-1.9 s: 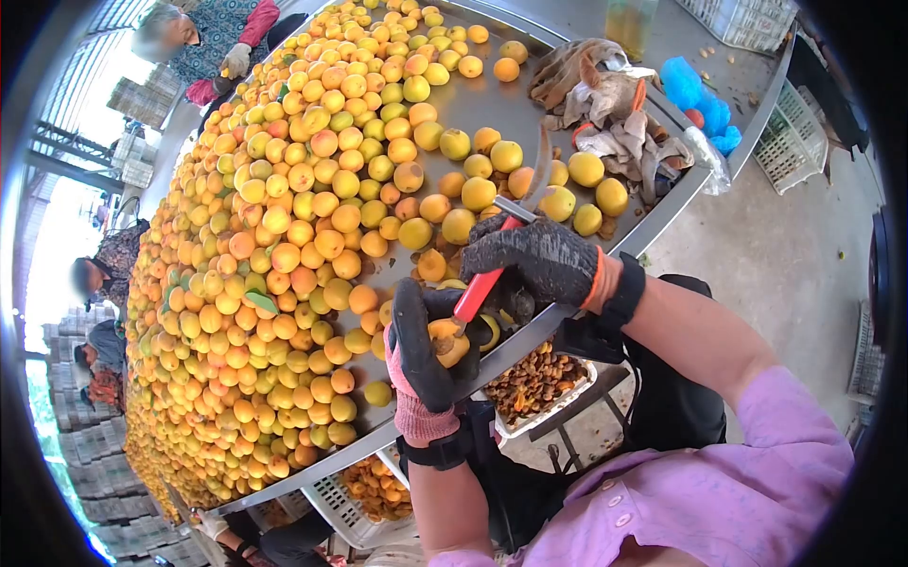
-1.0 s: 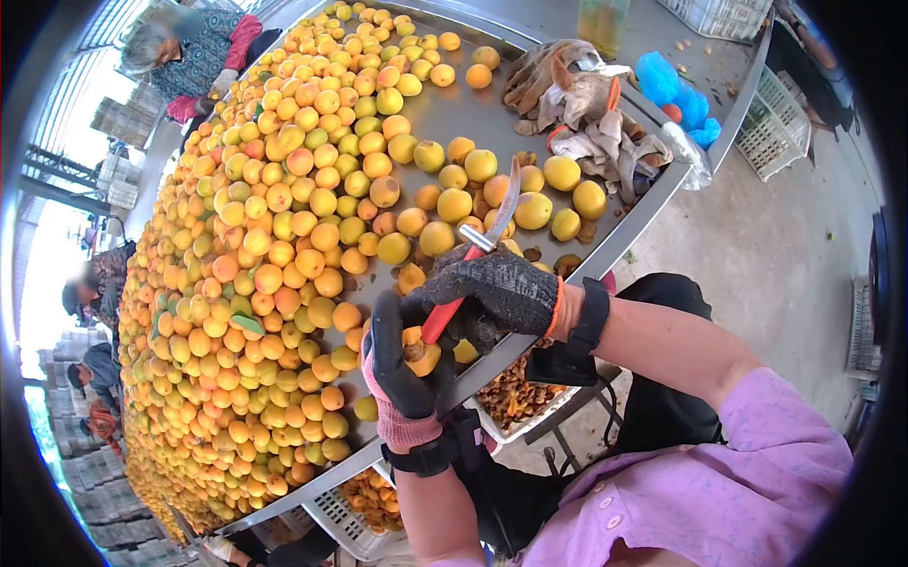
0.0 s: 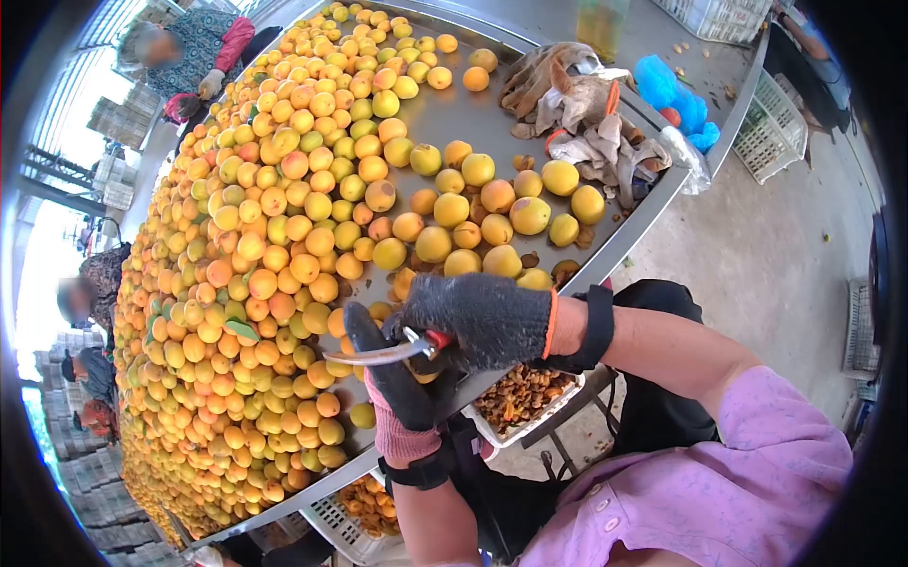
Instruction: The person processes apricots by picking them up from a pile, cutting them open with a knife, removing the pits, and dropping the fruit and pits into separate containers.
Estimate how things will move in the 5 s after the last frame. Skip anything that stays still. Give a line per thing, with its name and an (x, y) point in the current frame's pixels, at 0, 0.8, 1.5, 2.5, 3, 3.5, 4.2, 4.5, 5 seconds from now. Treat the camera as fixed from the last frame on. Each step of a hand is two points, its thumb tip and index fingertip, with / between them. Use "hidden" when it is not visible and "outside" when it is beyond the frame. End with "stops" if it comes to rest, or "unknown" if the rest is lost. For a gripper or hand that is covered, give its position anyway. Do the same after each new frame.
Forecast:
red-handled knife with curved blade: (418, 344) (390, 287) (400, 289) (411, 227) (410, 235) (461, 343) (547, 514) (526, 538) (504, 529)
orange apricot: (421, 363) (344, 410) (301, 457) hidden hidden hidden hidden hidden hidden
orange apricot: hidden hidden hidden hidden hidden hidden (516, 547) (502, 554) (483, 545)
left hand: (444, 346)/(352, 311) (334, 391)/(323, 352) (273, 450)/(275, 418) (345, 312)/(315, 331) (356, 322)/(330, 332) unknown
right hand: (440, 353)/(408, 334) (403, 296)/(401, 283) (406, 330)/(384, 298) (431, 271)/(445, 252) (447, 270)/(454, 263) unknown

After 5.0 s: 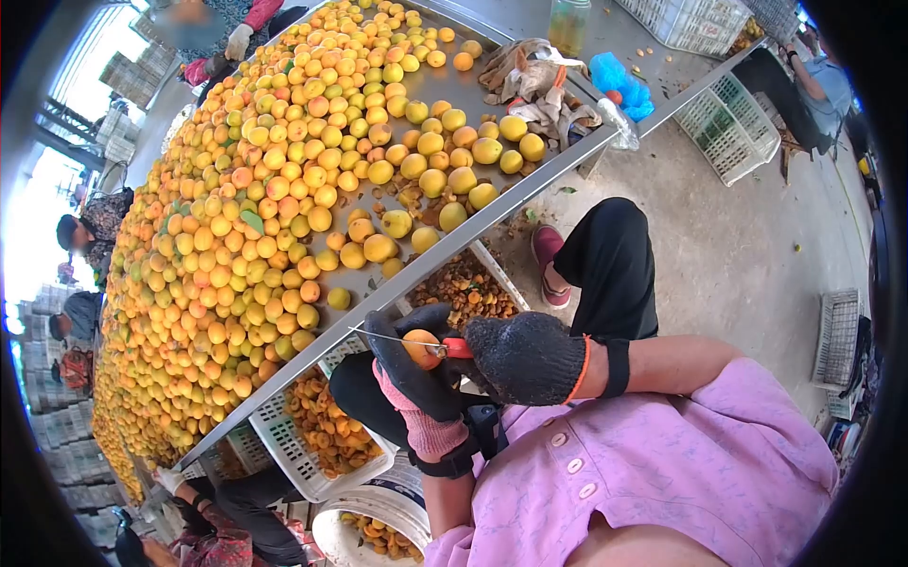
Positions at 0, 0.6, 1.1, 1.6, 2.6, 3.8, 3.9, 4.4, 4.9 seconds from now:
red-handled knife with curved blade: (441, 346) (433, 343) (443, 336) (459, 294) (476, 277) (467, 279) (462, 272) (393, 219) (383, 190)
orange apricot: (421, 349) (371, 342) (416, 325) (435, 274) (420, 261) (431, 267) (430, 263) (383, 219) (337, 179)
left hand: (371, 329)/(431, 314) (374, 329)/(319, 298) (335, 319)/(416, 285) (400, 271)/(447, 255) (411, 273)/(418, 243) (438, 276)/(419, 256) (431, 274)/(408, 249) (364, 208)/(375, 210) (330, 187)/(349, 176)
right hand: (465, 376)/(477, 346) (465, 387)/(452, 386) (467, 369)/(474, 343) (472, 332)/(468, 300) (494, 321)/(492, 283) (500, 315)/(500, 292) (496, 307)/(491, 286) (425, 235)/(423, 217) (399, 199)/(407, 191)

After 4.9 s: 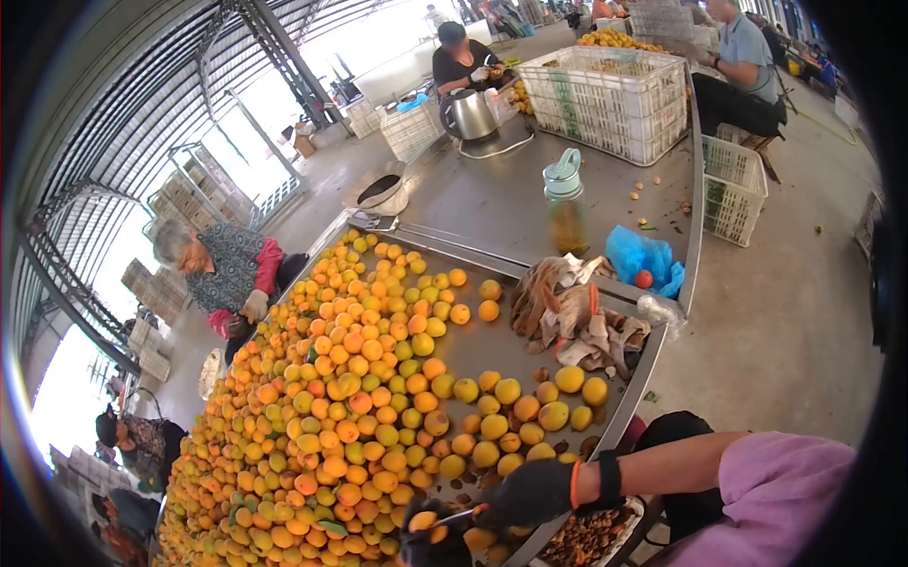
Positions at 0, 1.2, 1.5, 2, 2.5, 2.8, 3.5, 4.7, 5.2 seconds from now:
red-handled knife with curved blade: (472, 512) (522, 477) (548, 489) (548, 469) outside (543, 509) (535, 564) (522, 448) (502, 470)
orange apricot: (427, 526) (443, 543) (449, 540) (453, 534) (452, 521) (454, 518) (447, 524) hidden hidden
left hand: (424, 536)/(437, 519) (440, 535)/(403, 524) (473, 527)/(403, 523) (477, 519)/(411, 522) (425, 518)/(445, 504) (439, 515)/(444, 501) (420, 523)/(452, 507) outside outside/(388, 561)
right hand: (493, 521)/(494, 501) (492, 510)/(486, 500) (502, 517)/(498, 510) (501, 501)/(502, 499) (498, 559)/(490, 547) (504, 537)/(497, 525) (509, 558)/(488, 541) (511, 480)/(521, 454) (503, 493)/(509, 470)

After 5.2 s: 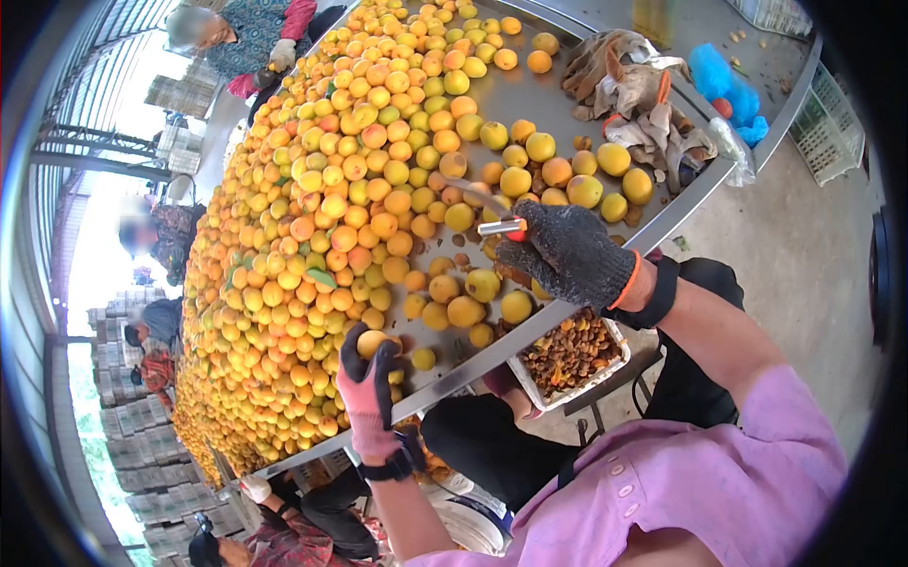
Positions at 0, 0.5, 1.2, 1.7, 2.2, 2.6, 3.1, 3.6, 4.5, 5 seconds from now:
red-handled knife with curved blade: (509, 225) (495, 458) (504, 495) (473, 520) (497, 491) (486, 489) (500, 483) (505, 476) (471, 448) (449, 432)
yellow-orange apricot: (375, 344) (467, 457) (479, 510) (428, 480) (442, 514) (444, 504) (457, 486) (464, 487) (452, 457) (446, 443)
left hand: (384, 343)/(363, 324) (493, 437)/(435, 426) (420, 514)/(477, 474) (420, 476)/(372, 457) (364, 533)/(399, 454) (372, 513)/(385, 445) (441, 498)/(431, 454) (428, 534)/(445, 432) (436, 458)/(426, 427) (433, 446)/(409, 411)
right hand: (502, 256)/(517, 229) (517, 488)/(520, 456) (516, 515)/(536, 495) (498, 553)/(478, 534) (501, 519)/(517, 491) (503, 518)/(493, 500) (495, 509)/(488, 489) (513, 502)/(500, 484) (513, 466)/(519, 436) (483, 472)/(492, 439)

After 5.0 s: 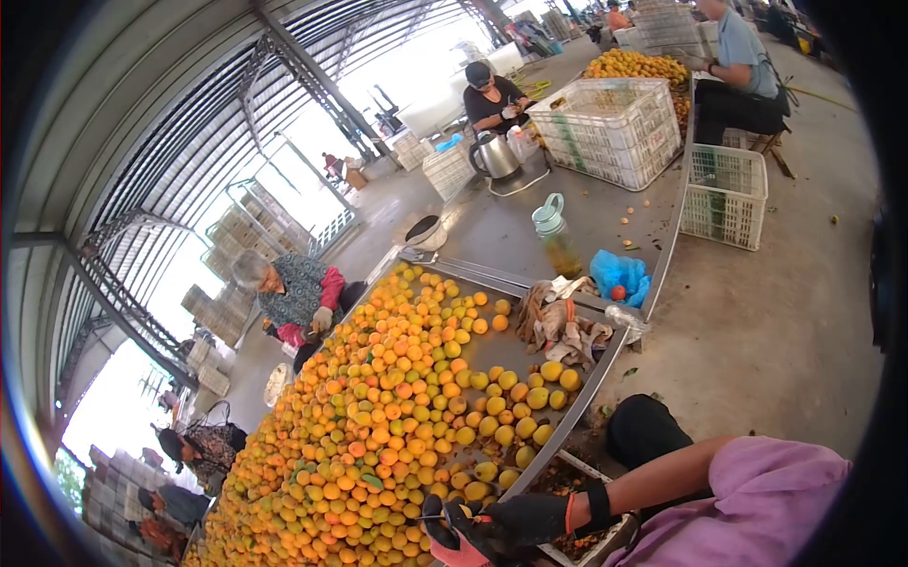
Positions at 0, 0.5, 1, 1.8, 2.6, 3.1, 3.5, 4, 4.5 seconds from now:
red-handled knife with curved blade: (461, 519) (450, 469) (446, 442) (478, 408) (522, 434) (523, 409) (522, 435) (514, 403) (510, 409)
yellow-orange apricot: (457, 515) (460, 481) (462, 469) (451, 466) (462, 454) (469, 454) (464, 456) stops
left hand: (449, 510)/(436, 502) (464, 483)/(445, 469) (463, 468)/(458, 452) (454, 470)/(443, 453) (470, 452)/(456, 437) (480, 452)/(467, 433) (475, 456)/(457, 439) (478, 458)/(467, 440) (474, 465)/(465, 444)
right hand: (483, 535)/(491, 528) (468, 496)/(464, 469) (454, 462)/(450, 447) (468, 432)/(473, 432) (509, 449)/(490, 431) (496, 433)/(490, 423) (500, 447)/(490, 434) (493, 429)/(492, 424) (484, 429)/(488, 431)

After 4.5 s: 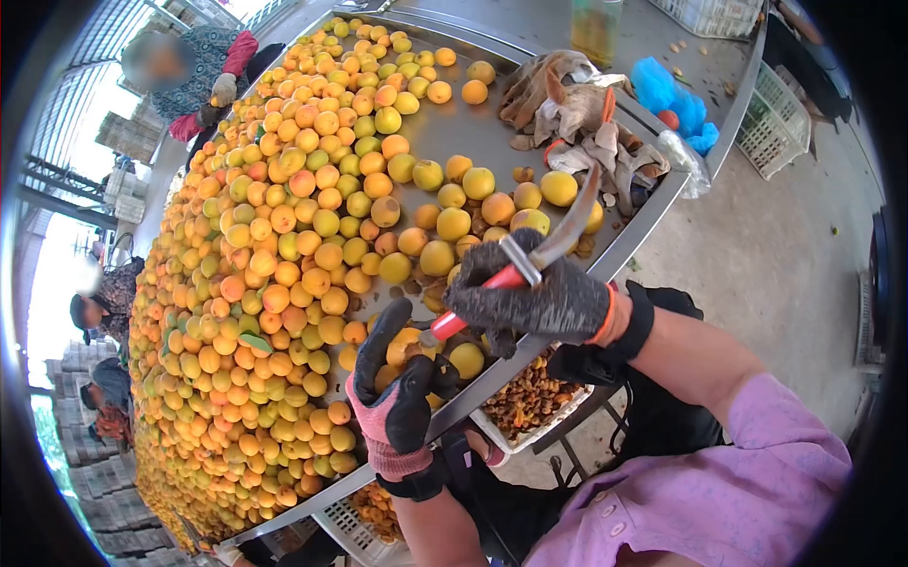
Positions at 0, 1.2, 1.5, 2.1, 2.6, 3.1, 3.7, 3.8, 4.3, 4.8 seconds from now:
red-handled knife with curved blade: (522, 265) (395, 358) (504, 239) (492, 388) (519, 279) (509, 195) (484, 231) (480, 228) (492, 187) (606, 357)
yellow-orange apricot: (404, 356) (415, 344) (418, 341) (412, 348) (391, 362) (323, 554) hidden hidden hidden hidden
left hand: (422, 367)/(403, 315) (450, 327)/(434, 311) (428, 336)/(409, 292) (407, 338)/(395, 303) (391, 352)/(389, 330) (294, 548)/(310, 531) (324, 417)/(297, 415) (328, 416)/(303, 410) (311, 419)/(278, 415) (363, 400)/(318, 388)
right hand: (461, 306)/(461, 304) (413, 356)/(414, 336) (448, 271)/(459, 278) (459, 388)/(429, 356) (460, 300)/(459, 265) (475, 246)/(480, 245) (470, 277)/(498, 260) (470, 274)/(494, 254) (477, 229)/(499, 212) (568, 427)/(585, 402)

